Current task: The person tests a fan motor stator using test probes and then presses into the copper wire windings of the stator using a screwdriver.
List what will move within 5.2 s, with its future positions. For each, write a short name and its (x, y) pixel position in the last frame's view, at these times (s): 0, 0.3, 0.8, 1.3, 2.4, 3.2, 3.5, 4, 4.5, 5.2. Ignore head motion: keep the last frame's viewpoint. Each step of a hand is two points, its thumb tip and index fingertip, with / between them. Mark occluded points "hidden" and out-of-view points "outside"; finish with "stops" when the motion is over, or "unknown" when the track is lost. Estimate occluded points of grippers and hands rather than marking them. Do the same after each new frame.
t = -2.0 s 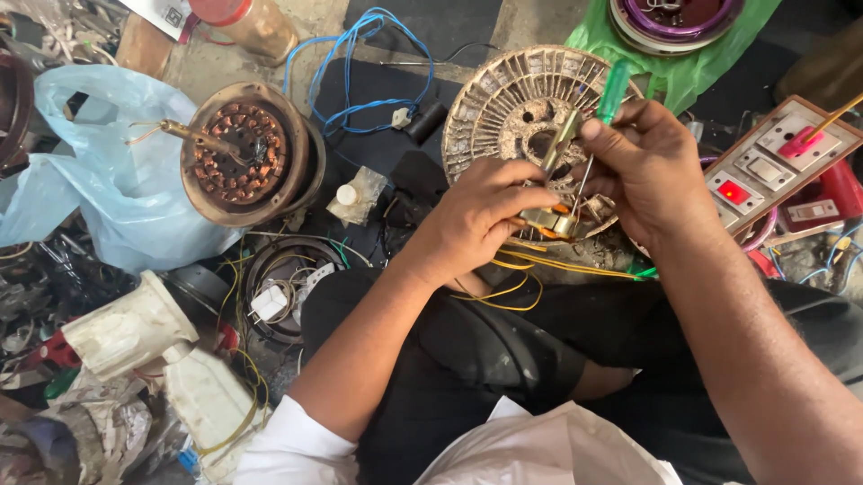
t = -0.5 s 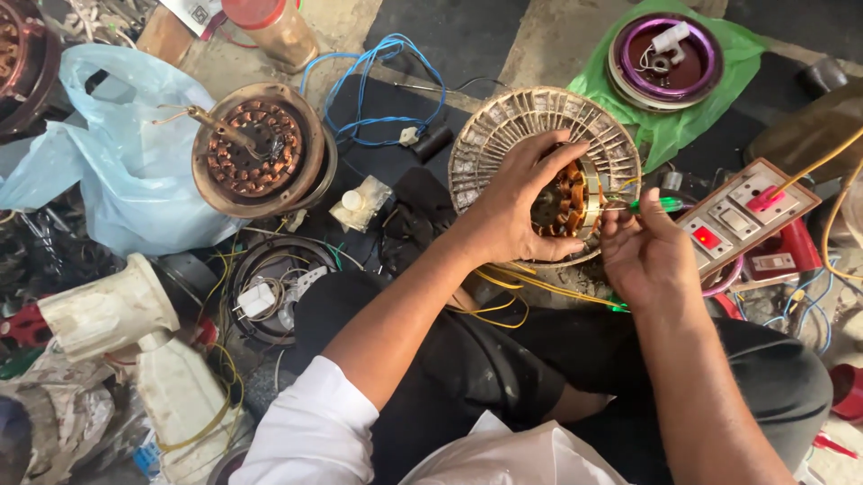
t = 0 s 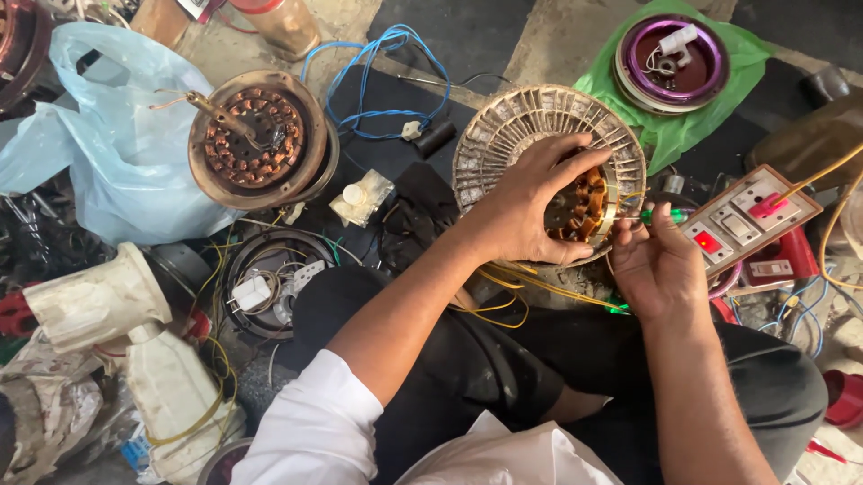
fan stator with copper windings: (583, 205) (579, 200) (574, 196) (568, 187) (565, 185) (550, 170) (553, 168) (557, 172) stops
green-handled screwdriver: (650, 216) (651, 216) (648, 211) (647, 210) (648, 213) (629, 172) (632, 163) stops
left hand: (585, 258)/(607, 151) (585, 253)/(603, 144) (578, 249)/(596, 142) (573, 241)/(585, 133) (567, 236)/(589, 134) (552, 211)/(561, 115) (552, 209)/(561, 112) (559, 210)/(566, 112) (559, 212)/(567, 113) (564, 221)/(569, 119)
right hand: (667, 203)/(651, 208) (664, 202)/(642, 205) (660, 197)/(644, 200) (656, 202)/(645, 197) (674, 205)/(654, 211) (598, 171)/(599, 160) (597, 170)/(596, 168) (593, 170)/(594, 171) (593, 171)/(600, 174) (600, 173)/(600, 172)

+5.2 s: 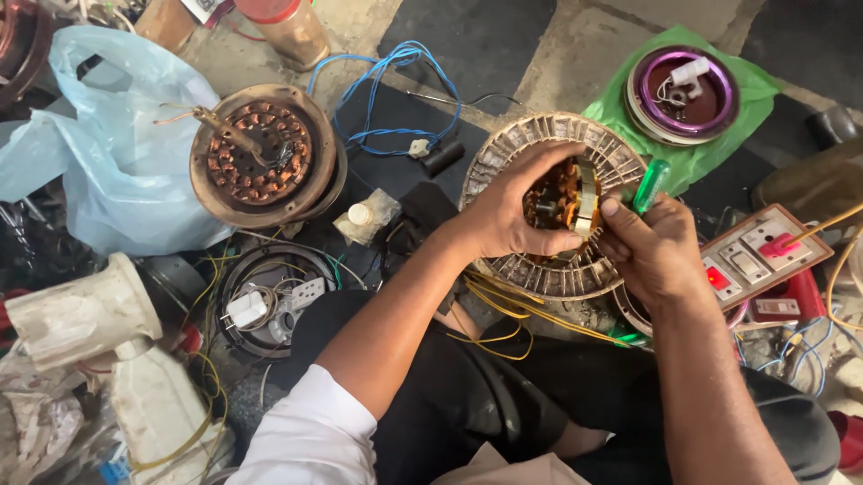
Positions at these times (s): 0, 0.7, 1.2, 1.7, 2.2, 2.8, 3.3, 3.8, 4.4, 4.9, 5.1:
fan stator with copper windings: (569, 199) (611, 209) (612, 210) (609, 210) (605, 209) (602, 207) (593, 219) (582, 200) (581, 201) (578, 196) (573, 194)
green-handled screwdriver: (646, 193) (691, 217) (694, 226) (691, 233) (686, 233) (680, 223) (669, 197) (729, 223) (698, 207) (688, 217) (680, 215)
left hand: (574, 249)/(581, 146) (624, 257)/(612, 149) (627, 262)/(615, 152) (625, 261)/(613, 152) (626, 261)/(608, 150) (625, 256)/(598, 151) (595, 242)/(622, 177) (593, 206)/(601, 161) (591, 201)/(595, 154) (592, 188)/(585, 146) (588, 185)/(578, 143)
right hand: (609, 202)/(609, 201) (661, 210)/(656, 213) (664, 219)/(657, 214) (656, 223)/(652, 222) (654, 221)/(650, 219) (645, 214)/(641, 201) (632, 200)/(628, 188) (768, 198)/(719, 199) (726, 201)/(704, 190) (685, 210)/(689, 198) (679, 212)/(683, 198)

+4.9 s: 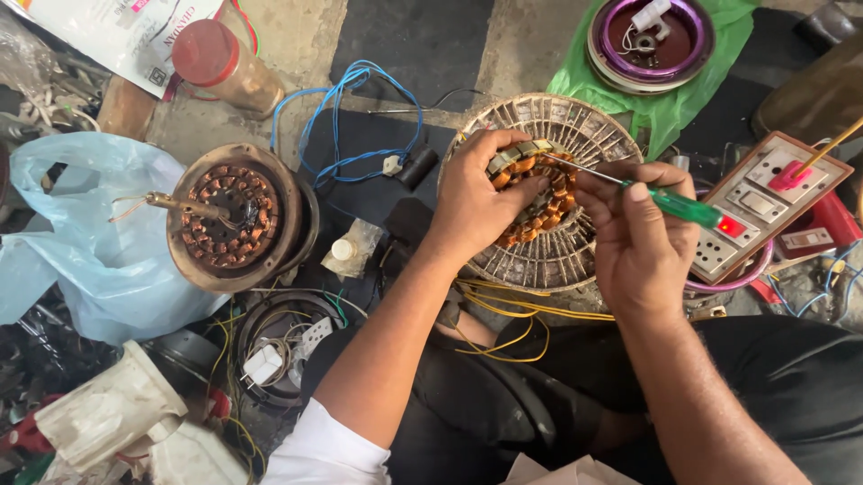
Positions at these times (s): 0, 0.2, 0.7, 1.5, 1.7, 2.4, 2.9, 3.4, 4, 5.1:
green-handled screwdriver: (645, 194) (637, 193) (634, 178) (640, 168) (639, 167) (591, 182) (531, 204) (701, 196) (572, 255) (549, 264)
left hand: (543, 182)/(526, 141) (540, 179)/(521, 138) (537, 178)/(519, 136) (540, 200)/(529, 153) (539, 202)/(530, 155) (542, 202)/(532, 154) (532, 204)/(522, 156) (522, 185)/(498, 144) stops
right hand: (640, 187)/(643, 173) (634, 190)/(637, 174) (628, 175)/(631, 157) (656, 159)/(639, 149) (651, 162)/(639, 149) (571, 189)/(583, 178) (536, 205)/(550, 174) (682, 176)/(646, 191) (550, 245)/(545, 216) (523, 267)/(517, 240)

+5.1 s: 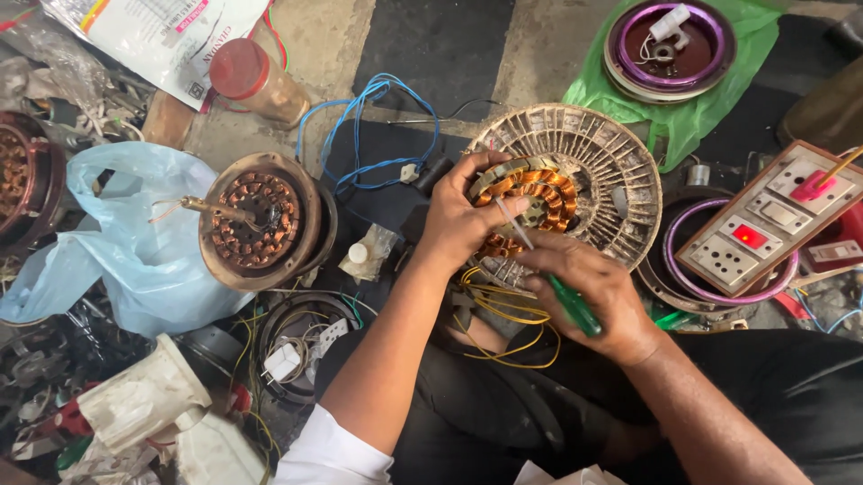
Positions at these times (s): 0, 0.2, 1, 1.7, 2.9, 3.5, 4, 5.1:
fan stator with copper windings: (526, 206) (525, 207) (534, 213) (521, 227) (497, 233) stops
green-handled screwdriver: (553, 280) (559, 269) (616, 212) (572, 203) (539, 223) (535, 224) (534, 226) (537, 231)
left hand: (523, 203)/(510, 163) (523, 203)/(510, 163) (523, 201)/(532, 170) (486, 183)/(494, 182) (460, 192)/(468, 192) (456, 194)/(464, 199) (454, 197)/(463, 201) (446, 209)/(456, 209)
right hand: (527, 282)/(520, 256) (532, 270)/(528, 244) (575, 205)/(584, 173) (538, 205)/(544, 176) (518, 220)/(531, 175) (515, 221)/(525, 179) (514, 223)/(525, 182) (512, 226)/(526, 185)

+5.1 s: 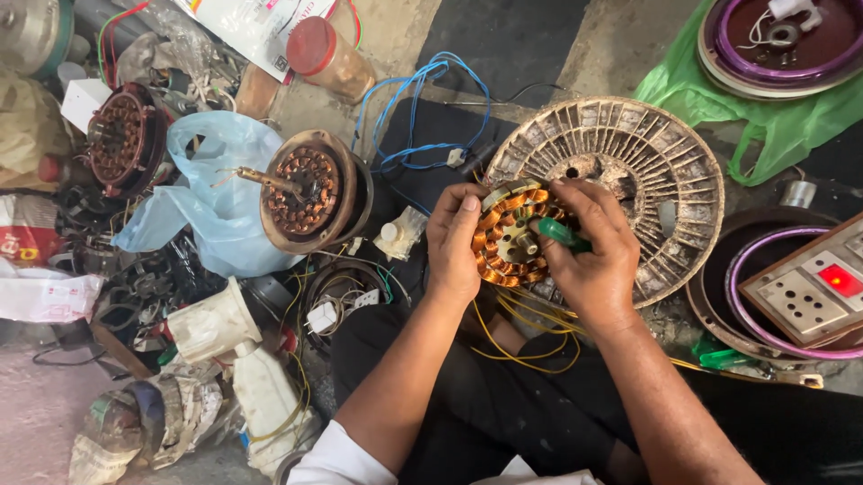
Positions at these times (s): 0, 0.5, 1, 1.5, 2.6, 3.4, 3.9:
fan stator with copper windings: (518, 234) (526, 235) (527, 232) (520, 232) (522, 238) (595, 295) (568, 297)
green-handled screwdriver: (561, 234) (582, 248) (691, 249) (614, 249) (597, 253) (687, 337) (656, 363)
left hand: (470, 199)/(482, 199) (470, 191)/(481, 191) (479, 186)/(487, 180) (457, 183)/(470, 181) (461, 190)/(478, 188) (571, 318)/(563, 282) (499, 228)/(524, 218)
right hand: (535, 225)/(552, 184) (561, 230)/(580, 189) (689, 217)/(661, 220) (591, 240)/(600, 228) (575, 247)/(581, 237) (663, 293)/(661, 268) (615, 346)/(648, 308)

